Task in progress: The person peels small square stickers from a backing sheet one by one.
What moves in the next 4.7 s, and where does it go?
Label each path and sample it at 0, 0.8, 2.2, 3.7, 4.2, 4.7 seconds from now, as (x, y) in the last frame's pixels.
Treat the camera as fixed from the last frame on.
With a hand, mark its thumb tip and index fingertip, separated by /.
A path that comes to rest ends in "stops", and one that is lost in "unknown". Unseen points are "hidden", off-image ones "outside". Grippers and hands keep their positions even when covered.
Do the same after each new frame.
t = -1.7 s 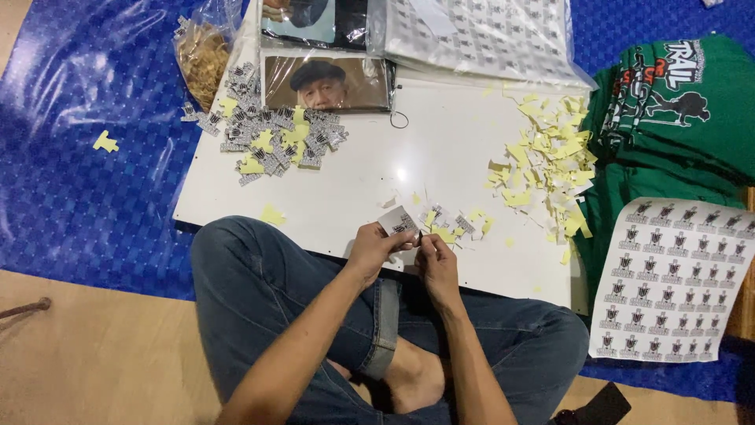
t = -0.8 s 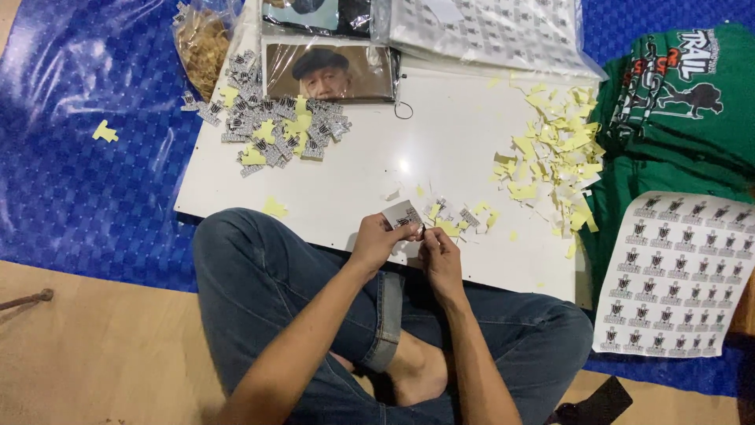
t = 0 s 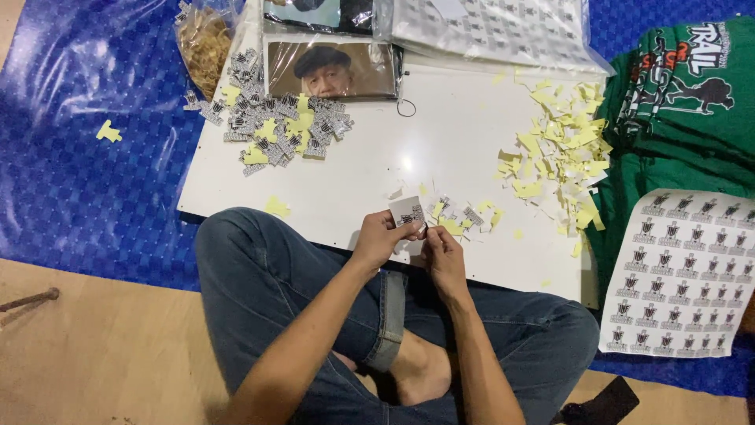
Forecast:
small square printed sticker: (407, 214) (409, 215) (409, 219) (412, 215) (414, 219) (416, 226)
small black thread snips: (426, 233) (427, 234) (426, 234) (424, 235) (425, 241) (448, 237)
left hand: (420, 223)/(415, 223) (420, 227)/(416, 226) (420, 230)/(416, 228) (416, 226)/(415, 232) (414, 230)/(414, 235) (417, 242)/(421, 234)

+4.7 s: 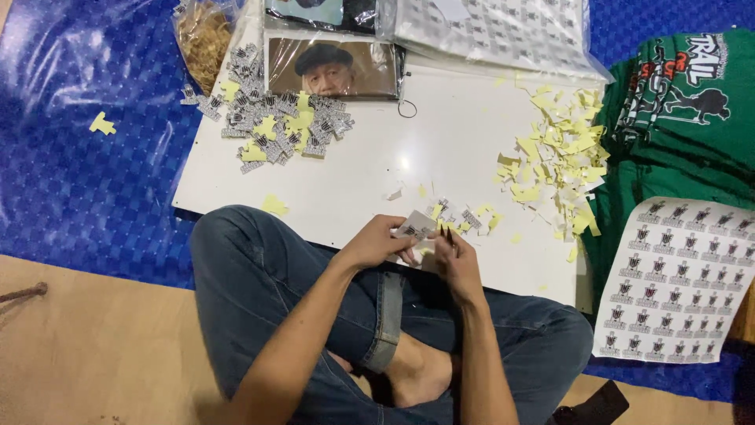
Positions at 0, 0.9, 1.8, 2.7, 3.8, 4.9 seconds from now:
small square printed sticker: (416, 228) (423, 211) (425, 215) (424, 218) (423, 212) (415, 203)
small black thread snips: (448, 240) (443, 238) (423, 241) (422, 240) (435, 238) (456, 236)
left hand: (417, 244)/(421, 236) (415, 220)/(413, 217) (419, 221)/(418, 219) (415, 225)/(415, 223) (416, 219)/(417, 217) (416, 216)/(412, 212)
right hand: (434, 237)/(427, 239) (452, 225)/(428, 241) (424, 233)/(416, 254) (422, 233)/(410, 254) (436, 231)/(423, 237) (442, 232)/(442, 236)

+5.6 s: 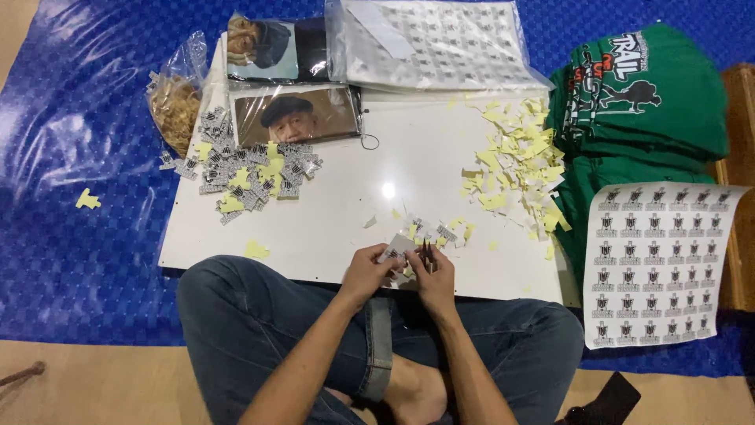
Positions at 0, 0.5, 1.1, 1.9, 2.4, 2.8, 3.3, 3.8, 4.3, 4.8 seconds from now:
small square printed sticker: (398, 250) (386, 247) stops
small black thread snips: (428, 254) (405, 258) stops
left hand: (402, 261)/(400, 259) (393, 246)/(389, 243) (397, 249)/(392, 247) (397, 251)/(394, 248) (394, 243)/(394, 243) (393, 243)/(393, 246) (395, 243)/(391, 247) (396, 248)/(394, 250) stops
right hand: (406, 252)/(411, 254) (413, 251)/(400, 266) stops

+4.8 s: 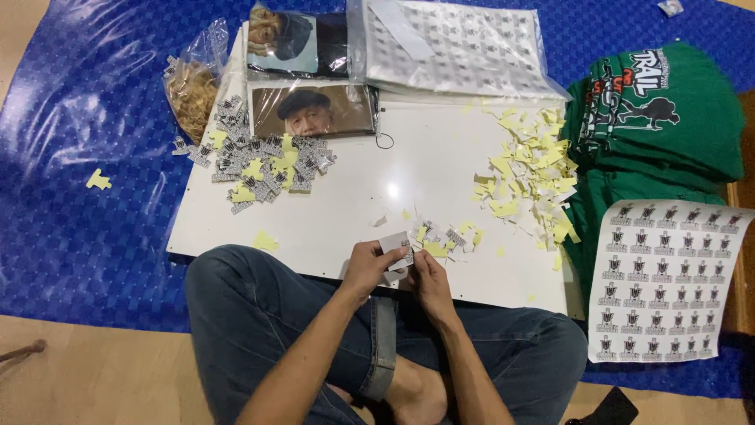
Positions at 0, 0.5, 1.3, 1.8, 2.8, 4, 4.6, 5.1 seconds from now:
small black thread snips: (413, 256) (414, 255) (414, 256) (414, 259) (429, 255) (408, 260) stops
left hand: (408, 248)/(405, 252) (415, 253)/(407, 262) (413, 258)/(407, 261) (413, 261)/(410, 259) (404, 248)/(397, 260) (399, 241)/(397, 237) (401, 244)/(398, 238) (403, 248)/(401, 245)

